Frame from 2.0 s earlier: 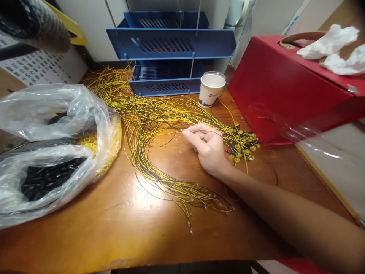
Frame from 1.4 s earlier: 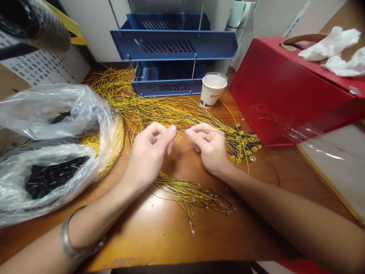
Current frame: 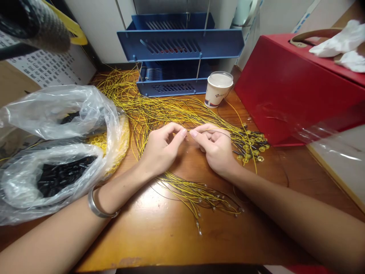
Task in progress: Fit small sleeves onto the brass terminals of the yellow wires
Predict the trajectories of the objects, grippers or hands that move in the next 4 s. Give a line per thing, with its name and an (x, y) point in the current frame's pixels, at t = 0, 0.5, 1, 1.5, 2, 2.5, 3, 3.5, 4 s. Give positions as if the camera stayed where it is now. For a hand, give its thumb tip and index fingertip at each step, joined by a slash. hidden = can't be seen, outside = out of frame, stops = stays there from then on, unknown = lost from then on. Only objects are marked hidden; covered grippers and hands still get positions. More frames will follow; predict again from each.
left hand: (187, 131)/(186, 139) (177, 126)/(170, 143) (178, 129)/(162, 143) (190, 135)/(182, 126) (185, 133)/(182, 127) (188, 134)/(184, 128) (186, 133)/(189, 126) (188, 135)/(188, 125) (181, 130)/(183, 124)

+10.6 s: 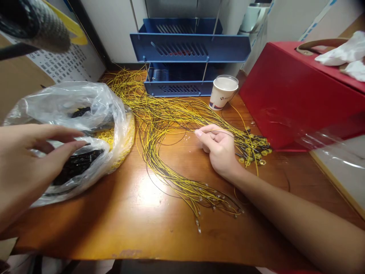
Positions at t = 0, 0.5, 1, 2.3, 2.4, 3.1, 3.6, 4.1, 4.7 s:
small black sleeve: hidden (191, 135) (186, 131) (187, 127) (188, 128) (189, 130) stops
right hand: (196, 131)/(199, 136) (203, 123)/(208, 127) (200, 124)/(203, 128) (195, 127)/(201, 131) (196, 128)/(200, 132) (195, 129)/(198, 134) stops

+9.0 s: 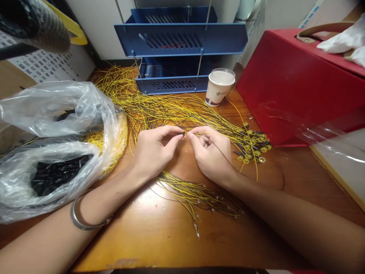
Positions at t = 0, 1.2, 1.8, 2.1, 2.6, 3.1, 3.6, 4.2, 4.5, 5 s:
yellow and black wire pair: (208, 137) (208, 135) (208, 135) (208, 136) (210, 134) (208, 133) (208, 132) (209, 132) (209, 132) (210, 128)
small black sleeve: (183, 134) (183, 132) (185, 133) (184, 132) (183, 130) (185, 132) (184, 131) (184, 131) (186, 130) (190, 128)
left hand: (184, 136)/(186, 133) (186, 135)/(184, 131) (186, 136)/(185, 133) (186, 135)/(185, 131) (187, 135)/(183, 131) (188, 136)/(184, 132) (189, 135)/(184, 133) (190, 135)/(186, 133) (188, 133)/(190, 130) (179, 127)/(179, 128)
right hand: (190, 135)/(189, 138) (190, 133)/(189, 136) (190, 132)/(190, 136) (188, 132)/(187, 136) (190, 131)/(192, 134) (188, 132)/(192, 136) (188, 131)/(192, 135) (186, 130)/(192, 134) (184, 130)/(186, 133) (190, 126)/(193, 130)

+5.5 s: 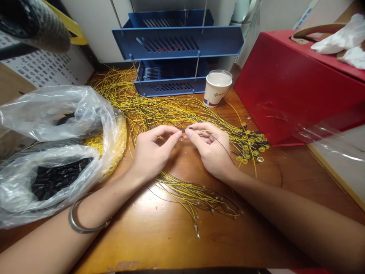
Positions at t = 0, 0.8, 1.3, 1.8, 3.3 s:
right hand: (185, 131)/(188, 131) (186, 132)/(185, 132) (186, 131)/(185, 130) (186, 133)/(186, 133) (184, 135)/(184, 137)

